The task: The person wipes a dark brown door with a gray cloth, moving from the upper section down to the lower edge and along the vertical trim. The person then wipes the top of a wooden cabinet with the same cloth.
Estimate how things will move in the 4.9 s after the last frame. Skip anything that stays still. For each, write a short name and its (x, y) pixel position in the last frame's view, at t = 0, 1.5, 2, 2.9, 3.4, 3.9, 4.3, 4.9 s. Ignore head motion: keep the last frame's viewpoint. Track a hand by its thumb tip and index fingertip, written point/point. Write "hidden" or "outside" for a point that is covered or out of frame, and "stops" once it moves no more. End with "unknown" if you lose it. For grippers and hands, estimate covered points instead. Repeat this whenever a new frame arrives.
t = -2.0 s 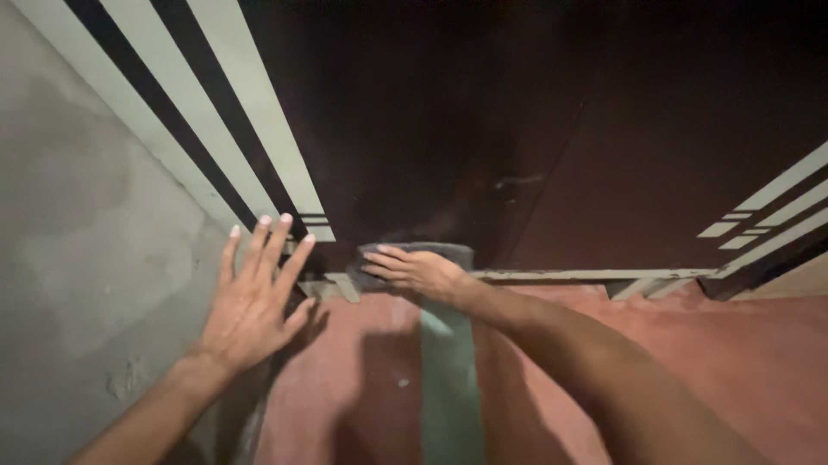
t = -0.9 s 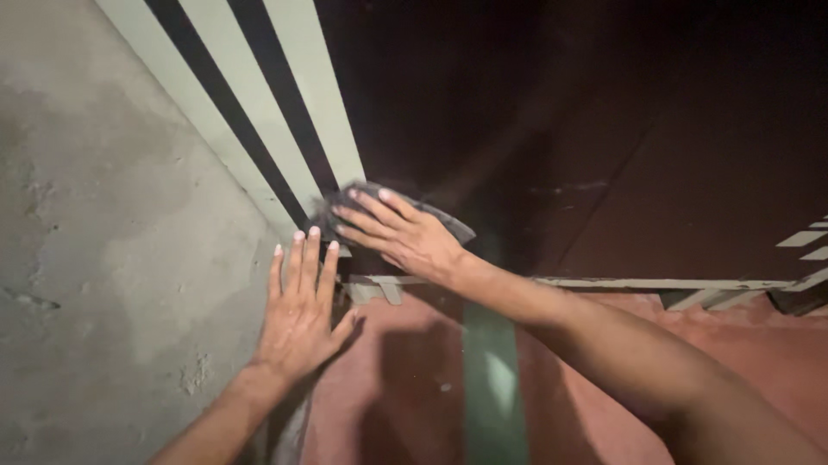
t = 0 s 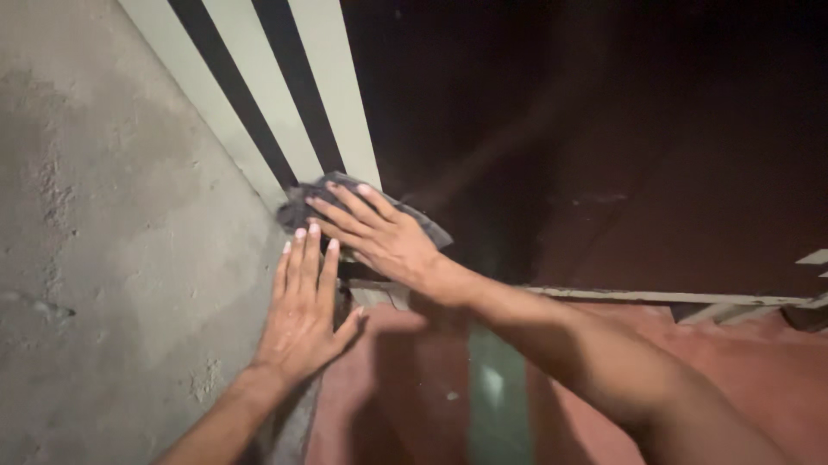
gray checked cloth: (360, 217) (348, 211) (369, 162) (360, 246) (426, 271) (373, 51) (394, 142) (346, 49)
left hand: (363, 309)/(329, 238) (367, 294)/(347, 226) (363, 288)/(330, 223) (368, 297)/(331, 230) (377, 299)/(349, 232) (388, 189)/(303, 92) (367, 185)/(281, 93) (368, 187)/(299, 85)
right hand: (358, 248)/(316, 217) (353, 212)/(305, 199) (360, 204)/(327, 162) (365, 273)/(327, 248) (420, 291)/(386, 273) (346, 117)/(318, 44) (395, 200)/(336, 154) (341, 141)/(272, 59)

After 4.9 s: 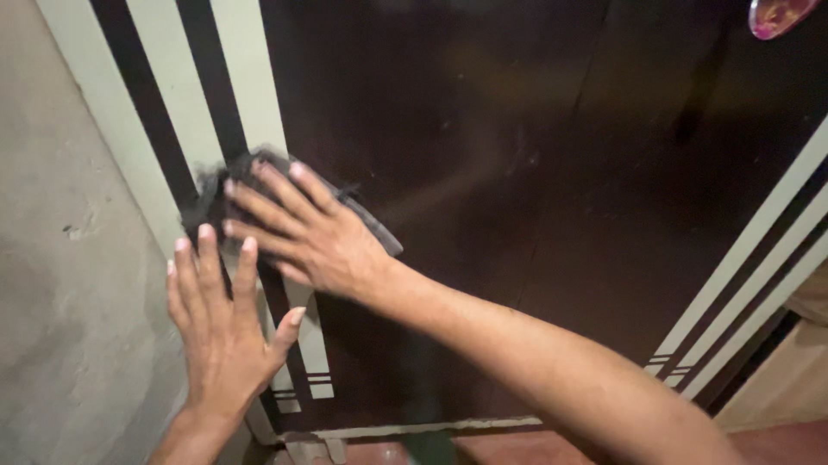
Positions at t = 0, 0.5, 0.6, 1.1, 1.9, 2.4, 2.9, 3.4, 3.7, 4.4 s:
gray checked cloth: (282, 211) (330, 161) (292, 141) (351, 212) (365, 201) (341, 82) (376, 87) outside outside hidden
left hand: (302, 309)/(247, 240) (290, 299)/(225, 234) (289, 295)/(219, 231) (292, 297)/(233, 232) (303, 283)/(242, 219) (311, 178)/(252, 98) (354, 159)/(292, 100) (311, 0)/outside outside unknown
right hand: (279, 275)/(225, 223) (315, 220)/(277, 171) (271, 197)/(230, 140) (346, 268)/(298, 232) (350, 251)/(310, 211) (324, 147)/(273, 81) (362, 152)/(328, 93) (347, 75)/(312, 14) outside unknown

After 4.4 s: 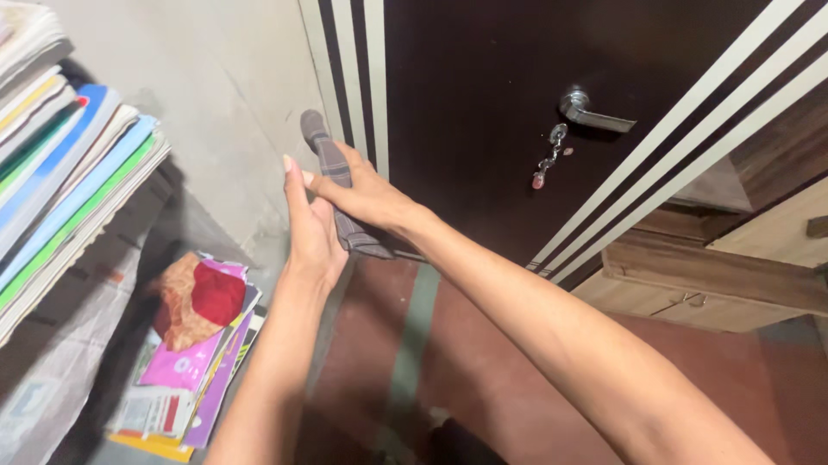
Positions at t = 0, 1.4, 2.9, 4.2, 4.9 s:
gray checked cloth: (339, 191) outside hidden outside hidden
left hand: (284, 168)/(356, 161) outside unknown
right hand: (308, 181)/(332, 145) outside unknown

